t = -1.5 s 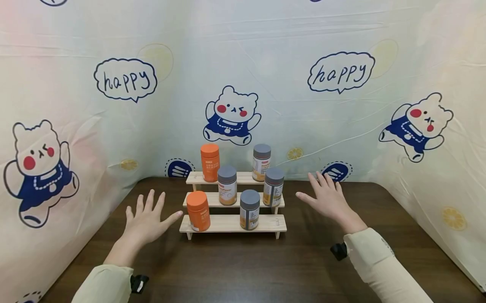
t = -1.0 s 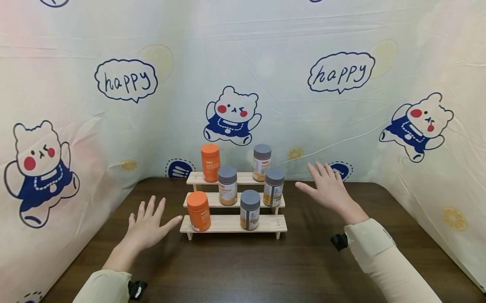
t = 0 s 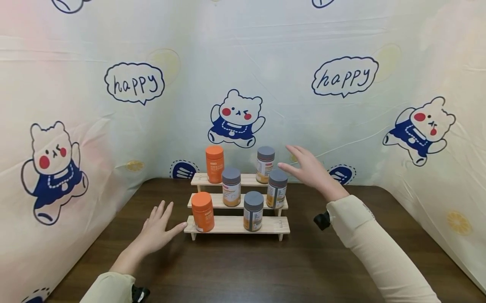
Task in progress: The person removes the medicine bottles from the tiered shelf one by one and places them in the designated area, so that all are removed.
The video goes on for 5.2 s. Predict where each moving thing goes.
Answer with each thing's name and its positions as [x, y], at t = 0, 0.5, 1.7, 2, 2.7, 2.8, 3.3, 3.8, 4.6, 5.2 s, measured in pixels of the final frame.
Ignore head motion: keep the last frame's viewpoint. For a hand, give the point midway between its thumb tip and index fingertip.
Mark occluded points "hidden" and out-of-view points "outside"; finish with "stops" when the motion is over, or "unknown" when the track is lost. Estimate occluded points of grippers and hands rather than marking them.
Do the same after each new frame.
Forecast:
gray-capped medicine bottle: [265, 165] [265, 165] [264, 165] [264, 166] [264, 165] [264, 165] [271, 158] [289, 155] [306, 169] [310, 186]
left hand: [171, 213] [174, 218] [184, 225] stops
right hand: [275, 155] [263, 152] [256, 155] [257, 155] [258, 154] [258, 154] [266, 147] [284, 143] [303, 158] [306, 175]

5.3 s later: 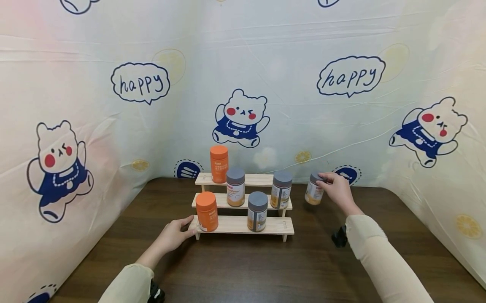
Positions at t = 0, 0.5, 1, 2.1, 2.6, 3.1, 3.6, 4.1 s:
right hand: [312, 178] [312, 186] [312, 189] [313, 190] [318, 183] [315, 166] [297, 154] [277, 146]

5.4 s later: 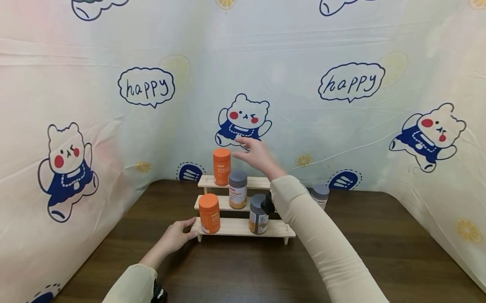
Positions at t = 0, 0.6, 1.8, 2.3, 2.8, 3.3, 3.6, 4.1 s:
orange medicine bottle: [222, 167] [222, 167] [221, 167] [233, 151] [262, 142] [296, 148] [317, 153] [346, 169]
right hand: [225, 147] [213, 150] [211, 155] [225, 139] [258, 129] [296, 136] [318, 140] [347, 157]

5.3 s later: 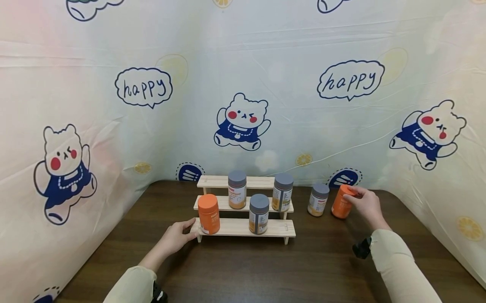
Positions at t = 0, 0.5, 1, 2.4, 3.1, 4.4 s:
right hand: [341, 191] [339, 192] [339, 192] [291, 176] [276, 181] [281, 180]

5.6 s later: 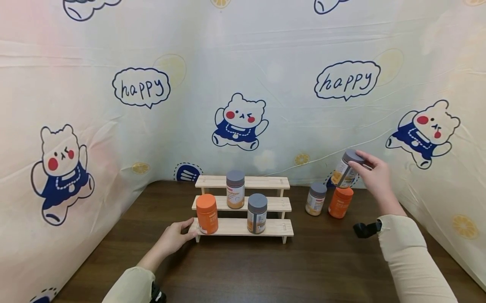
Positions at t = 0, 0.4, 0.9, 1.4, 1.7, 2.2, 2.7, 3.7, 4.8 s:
gray-capped medicine bottle: [347, 169] [365, 172] [371, 189] [365, 202] stops
right hand: [348, 156] [366, 160] [370, 176] [364, 189] [362, 192] [361, 193] [361, 193] [351, 173] [276, 156]

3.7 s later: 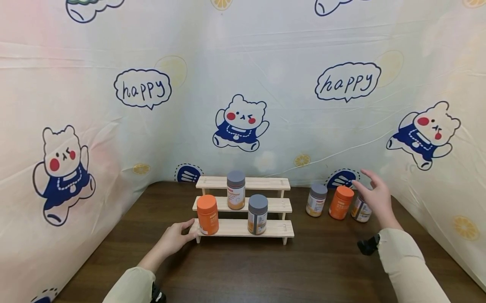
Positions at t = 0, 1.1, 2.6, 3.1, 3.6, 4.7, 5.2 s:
gray-capped medicine bottle: [236, 190] [236, 190] [236, 190] [236, 190] [236, 191] [268, 167] [291, 177]
right hand: [352, 174] [277, 157] [226, 179] [225, 180] [226, 180] [265, 157] [289, 167]

